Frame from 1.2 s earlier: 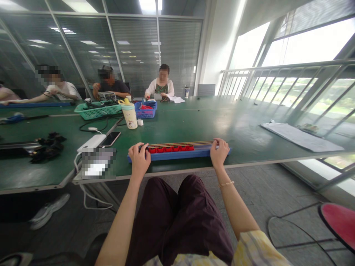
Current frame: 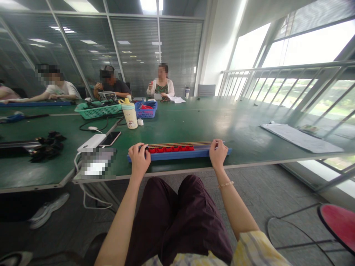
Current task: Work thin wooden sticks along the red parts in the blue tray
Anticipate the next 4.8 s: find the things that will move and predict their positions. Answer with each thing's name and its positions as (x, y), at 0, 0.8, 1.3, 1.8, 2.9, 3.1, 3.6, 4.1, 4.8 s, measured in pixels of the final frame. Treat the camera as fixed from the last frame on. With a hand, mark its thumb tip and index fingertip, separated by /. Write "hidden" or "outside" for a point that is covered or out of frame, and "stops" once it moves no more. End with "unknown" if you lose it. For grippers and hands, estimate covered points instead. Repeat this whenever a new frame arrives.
thin wooden stick: (180, 142) (179, 142) (179, 142) (179, 142) (181, 141) (183, 141) (187, 137) (191, 140) (187, 138)
right hand: (215, 142)/(213, 142) (213, 141)/(210, 141) (212, 142)/(210, 141) (212, 142)/(210, 140) (213, 141)/(211, 140) (216, 141)/(212, 141) (218, 141)/(215, 141) (216, 141)/(212, 141) (211, 137)/(208, 136)

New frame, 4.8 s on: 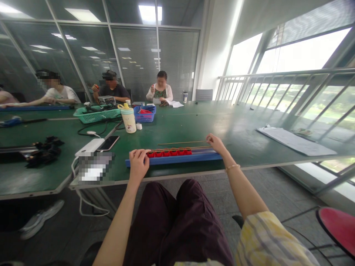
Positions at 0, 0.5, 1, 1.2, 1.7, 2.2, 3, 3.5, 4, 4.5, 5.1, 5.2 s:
thin wooden stick: (177, 149) (177, 149) (177, 148) (177, 149) (177, 148) (177, 148) (182, 145) (188, 139) (185, 143) stops

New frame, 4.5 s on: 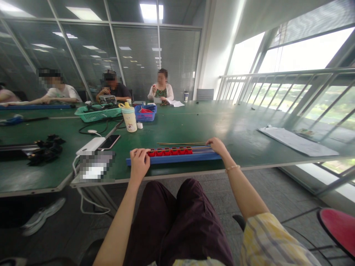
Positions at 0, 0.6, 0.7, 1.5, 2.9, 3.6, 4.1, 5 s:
thin wooden stick: (177, 149) (177, 148) (177, 148) (177, 148) (177, 149) (179, 147) (184, 144) (185, 143)
right hand: (210, 144)/(206, 146) (211, 146)/(206, 146) (211, 146)/(206, 146) (209, 146)/(204, 146) (205, 147)/(206, 149) (206, 141)/(212, 146) (214, 134)/(214, 141) (208, 139)/(210, 143)

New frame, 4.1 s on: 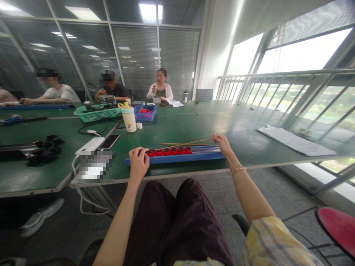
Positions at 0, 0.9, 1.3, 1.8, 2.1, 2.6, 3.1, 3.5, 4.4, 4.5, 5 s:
thin wooden stick: (181, 144) (181, 144) (181, 144) (181, 144) (182, 144) (183, 144) (183, 144) (184, 141) (187, 139) stops
right hand: (214, 134)/(214, 141) (208, 139)/(209, 143) (206, 143)/(208, 145) (205, 146)/(207, 143) unknown

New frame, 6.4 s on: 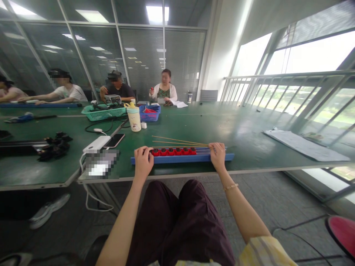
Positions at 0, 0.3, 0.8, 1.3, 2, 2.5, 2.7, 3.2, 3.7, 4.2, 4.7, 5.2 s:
right hand: (210, 146)/(208, 149) (212, 146)/(209, 150) (212, 146)/(209, 150) (211, 146)/(209, 150) (215, 145)/(211, 146) (216, 145)/(212, 147) (216, 145)/(212, 148) (215, 145)/(211, 147) (218, 145)/(213, 147) (216, 145)/(213, 148) stops

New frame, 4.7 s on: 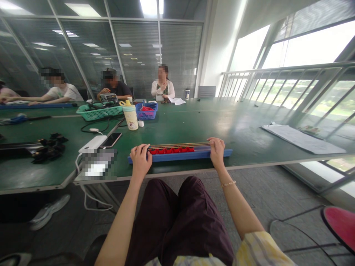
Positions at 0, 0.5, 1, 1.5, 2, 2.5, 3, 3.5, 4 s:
right hand: (213, 142)/(209, 145) (212, 141)/(208, 143) (207, 142)/(207, 143) (207, 142)/(207, 140) (193, 150)/(192, 141) (199, 143)/(200, 141) (200, 138)/(203, 143) (198, 142)/(199, 145) (206, 141)/(208, 145)

